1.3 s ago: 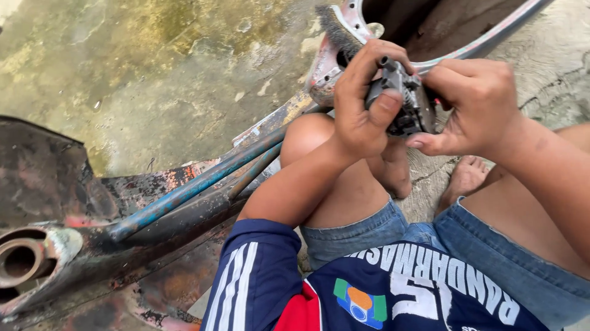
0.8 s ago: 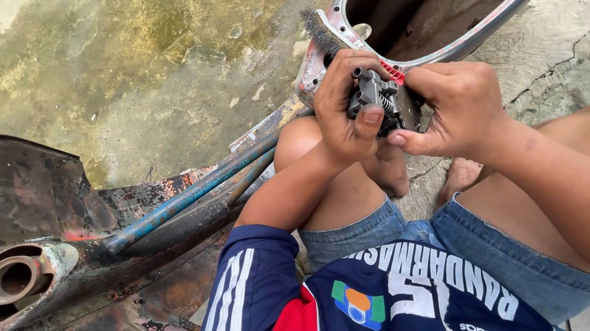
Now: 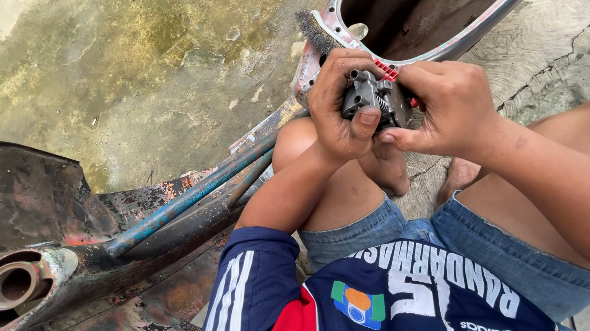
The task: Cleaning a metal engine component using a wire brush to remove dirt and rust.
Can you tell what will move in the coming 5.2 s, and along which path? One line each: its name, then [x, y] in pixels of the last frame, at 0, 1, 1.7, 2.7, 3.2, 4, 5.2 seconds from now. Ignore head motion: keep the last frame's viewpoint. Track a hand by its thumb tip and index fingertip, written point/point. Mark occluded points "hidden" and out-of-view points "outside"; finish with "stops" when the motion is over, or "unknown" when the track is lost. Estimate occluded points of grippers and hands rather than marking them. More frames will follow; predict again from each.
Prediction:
grey metal engine component with disc and spring: [378, 102] [365, 114] [302, 80] [306, 68] [312, 67] [293, 58] [285, 66]
wire brush with red handle: [343, 44] [343, 44] [343, 44] [421, 27] [340, 105] [351, 88] [403, 80]
left hand: [371, 109]/[379, 78] [323, 79]/[384, 62] [238, 55]/[294, 31] [266, 37]/[299, 14] [251, 37]/[312, 18] [250, 42]/[288, 18] [256, 58]/[254, 31]
right hand: [378, 138]/[416, 102] [378, 179]/[412, 121] [387, 78]/[413, 51] [427, 50]/[449, 52] [391, 93]/[396, 76] [420, 71]/[421, 63] [465, 86]/[470, 70]

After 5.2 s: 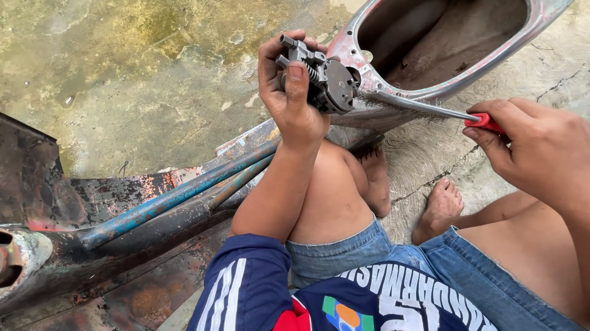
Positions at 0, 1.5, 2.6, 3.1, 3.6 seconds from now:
grey metal engine component with disc and spring: [323, 79] [329, 83] [331, 77] [339, 82] [333, 84]
wire brush with red handle: [433, 110] [438, 136] [440, 118] [429, 139] [422, 148]
left hand: [298, 66]/[297, 41] [280, 65]/[300, 42] [289, 61]/[302, 42] [298, 68]/[306, 44] [288, 70]/[301, 42]
right hand: [470, 124]/[475, 111] [466, 157]/[476, 151] [471, 139]/[491, 139] [455, 165]/[479, 164] [451, 175]/[484, 191]

